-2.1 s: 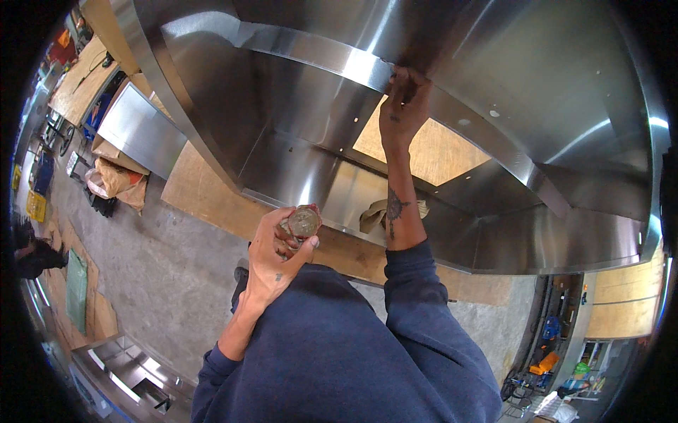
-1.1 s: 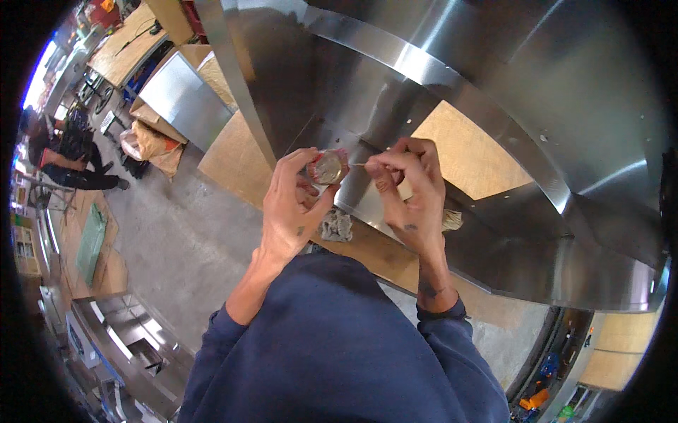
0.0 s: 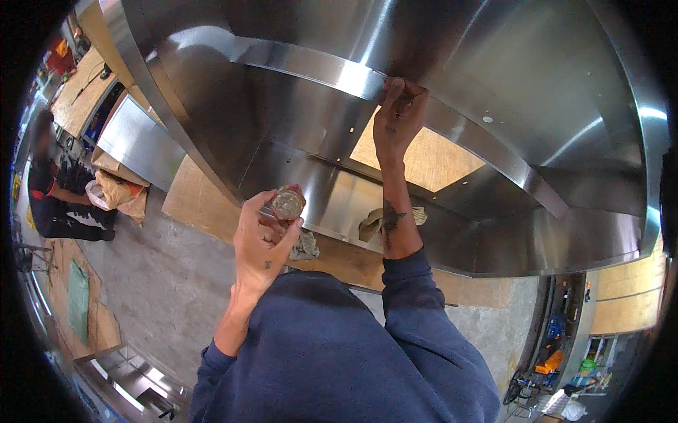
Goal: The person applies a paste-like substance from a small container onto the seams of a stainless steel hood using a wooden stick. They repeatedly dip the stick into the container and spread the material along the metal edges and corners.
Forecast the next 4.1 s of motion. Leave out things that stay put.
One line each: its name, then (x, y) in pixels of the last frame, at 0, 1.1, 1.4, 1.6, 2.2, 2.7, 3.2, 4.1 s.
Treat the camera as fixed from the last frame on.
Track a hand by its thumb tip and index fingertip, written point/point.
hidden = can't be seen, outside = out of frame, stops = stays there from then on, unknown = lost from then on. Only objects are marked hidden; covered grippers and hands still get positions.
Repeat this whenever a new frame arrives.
small red-rimmed paste container: (287, 204) (291, 209) (292, 210) (293, 209) (268, 241) (237, 287) (336, 280) (396, 240)
thin wooden stick: hidden hidden hidden hidden hidden (258, 292) (350, 281) hidden
left hand: (298, 222)/(273, 195) (300, 226)/(276, 198) (301, 228)/(278, 200) (299, 229)/(276, 199) (282, 259)/(256, 231) (253, 302)/(218, 279) (339, 294)/(327, 269) (405, 256)/(382, 230)
right hand: (395, 80)/(400, 85) (391, 85)/(397, 84) (386, 88)/(398, 82) (391, 86)/(398, 85) (341, 196)/(339, 196) (280, 296)/(281, 292) (354, 285)/(363, 279) (484, 169)/(484, 166)

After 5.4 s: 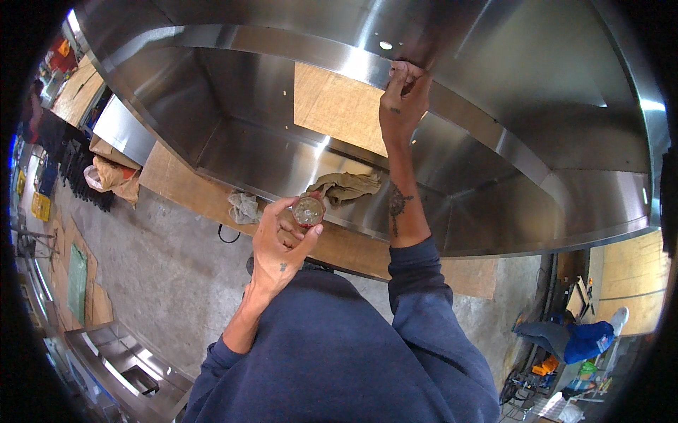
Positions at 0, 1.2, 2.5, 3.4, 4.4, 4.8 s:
small red-rimmed paste container: (307, 210) (309, 211) (326, 171) (308, 187) (309, 194) (305, 189)
left hand: (316, 229)/(292, 199) (318, 229)/(295, 199) (325, 191)/(312, 153) (319, 206)/(291, 175) stops
right hand: (399, 67)/(400, 67) (395, 68)/(397, 68) (349, 172)/(354, 163) (397, 70)/(399, 71) (397, 68)/(399, 72) (400, 88)/(400, 88)

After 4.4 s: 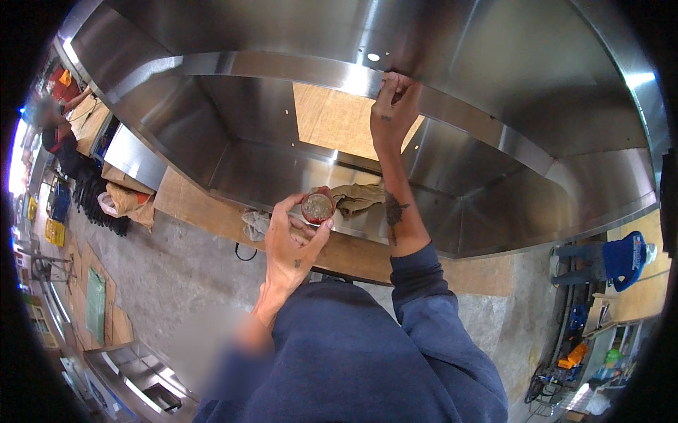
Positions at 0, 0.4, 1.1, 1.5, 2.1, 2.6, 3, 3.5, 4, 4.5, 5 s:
small red-rimmed paste container: (317, 207) (313, 203) (340, 184) (336, 190) (343, 199) (344, 202) (345, 203) (346, 192) (344, 195) (346, 196) (346, 202)
thin wooden stick: hidden hidden (350, 180) (432, 144) (494, 119) (496, 119) (495, 119) (441, 147) (357, 191) (446, 145) (496, 119)
left hand: (328, 223)/(301, 196) (325, 220)/(298, 194) (342, 202)/(328, 167) (345, 209)/(321, 178) (348, 218)/(328, 187) (349, 220)/(329, 189) (351, 221)/(330, 190) (351, 213)/(334, 179) (348, 215)/(335, 178) (353, 216)/(333, 182) (350, 221)/(332, 189)
right hand: (390, 76)/(393, 80) (394, 96)/(395, 96) (365, 180)/(371, 175) (497, 130)/(495, 133) (509, 125)/(505, 131) (511, 127)/(506, 131) (511, 126)/(507, 131) (434, 169)/(440, 168) (363, 196)/(370, 186) (514, 139)/(509, 145) (511, 124)/(508, 130)

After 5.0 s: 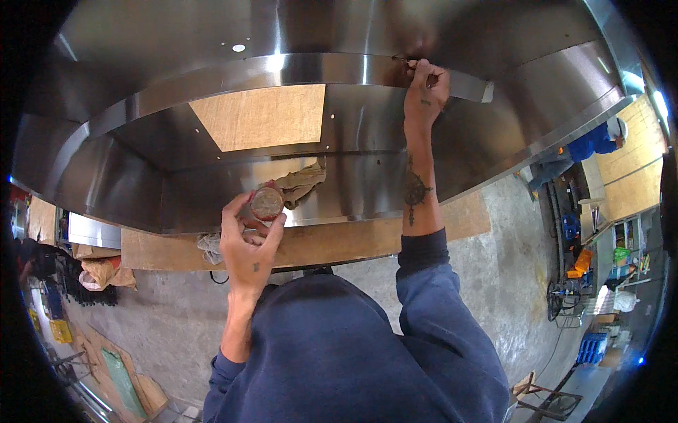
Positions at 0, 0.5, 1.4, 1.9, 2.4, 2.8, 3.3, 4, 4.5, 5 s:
small red-rimmed paste container: (267, 202) (269, 203) (271, 210) (273, 205) (272, 205) (273, 204) (273, 202) (273, 200) (275, 189) (279, 188)
thin wooden stick: (404, 60) (402, 60) (401, 63) (401, 60) (400, 59) (399, 60) (399, 60) (399, 60) (309, 171) (287, 180)
left hand: (278, 219)/(249, 195) (281, 218)/(252, 193) (283, 225)/(252, 200) (284, 221)/(255, 197) (283, 220)/(255, 196) (283, 221)/(256, 196) (284, 219)/(256, 194) (284, 218)/(257, 193) (285, 209)/(257, 179) (288, 206)/(264, 173)
right hand: (422, 60)/(421, 67) (421, 59)/(419, 68) (420, 63)/(419, 70) (420, 60)/(418, 66) (420, 60)/(417, 67) (418, 59)/(415, 66) (418, 60)/(415, 67) (417, 60)/(414, 66) (319, 168)/(326, 159) (299, 184)/(298, 174)

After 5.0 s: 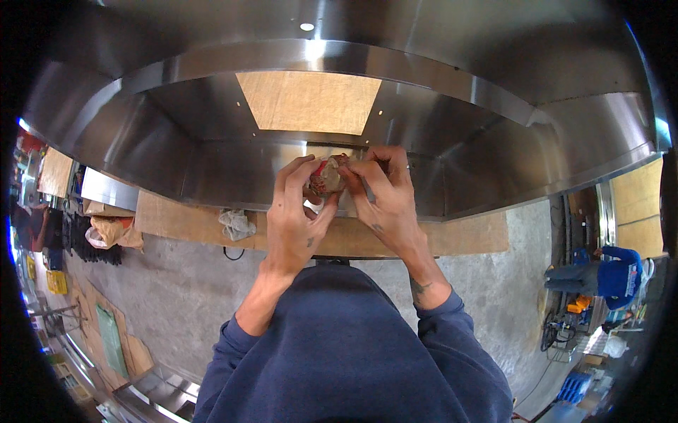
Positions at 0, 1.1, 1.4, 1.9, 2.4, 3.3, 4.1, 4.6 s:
small red-rimmed paste container: (327, 177) (322, 179) (326, 180) (324, 184) (322, 186) (338, 171) (350, 168) (340, 176)
thin wooden stick: (337, 169) (532, 112) (534, 110) (535, 110) (536, 110) hidden (376, 165) (538, 115)
left hand: (332, 196)/(316, 159) (329, 196)/(307, 166) (333, 197)/(310, 167) (330, 201)/(308, 171) (329, 204)/(305, 173) (340, 193)/(323, 159) (351, 189)/(339, 152) (345, 197)/(328, 164)
right hand: (348, 176)/(350, 166) (533, 117)/(529, 120) (533, 115)/(529, 117) (533, 114)/(529, 117) (535, 115)/(530, 118) (419, 165)/(426, 166) (388, 172)/(397, 170) (538, 120)/(531, 123)

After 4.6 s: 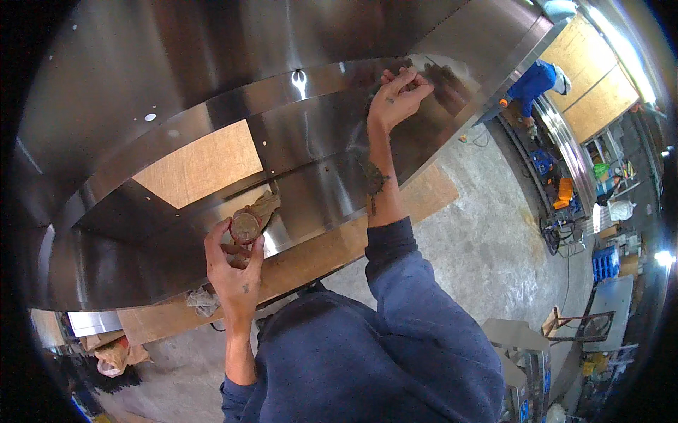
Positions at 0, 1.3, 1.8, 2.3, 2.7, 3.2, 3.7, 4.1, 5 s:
small red-rimmed paste container: (245, 227) (244, 229) (245, 230) (249, 227) (252, 224) (246, 257) (281, 205) (294, 211) (301, 214)
thin wooden stick: (409, 63) (406, 59) (406, 58) (358, 122) (294, 216) (252, 258) hidden hidden (401, 85)
left hand: (258, 243)/(229, 223) (258, 243)/(228, 223) (259, 245)/(229, 225) (261, 243)/(233, 221) (262, 244)/(235, 216) (252, 273)/(230, 244) (291, 224)/(268, 195) (300, 226)/(281, 202) (307, 227)/(289, 206)
right hand: (410, 68)/(407, 74) (408, 61)/(405, 66) (408, 61)/(404, 67) (384, 96)/(384, 99) (299, 217)/(310, 217) (262, 261)/(267, 260) (335, 205)/(340, 204) (391, 122)/(397, 123) (402, 95)/(406, 97)

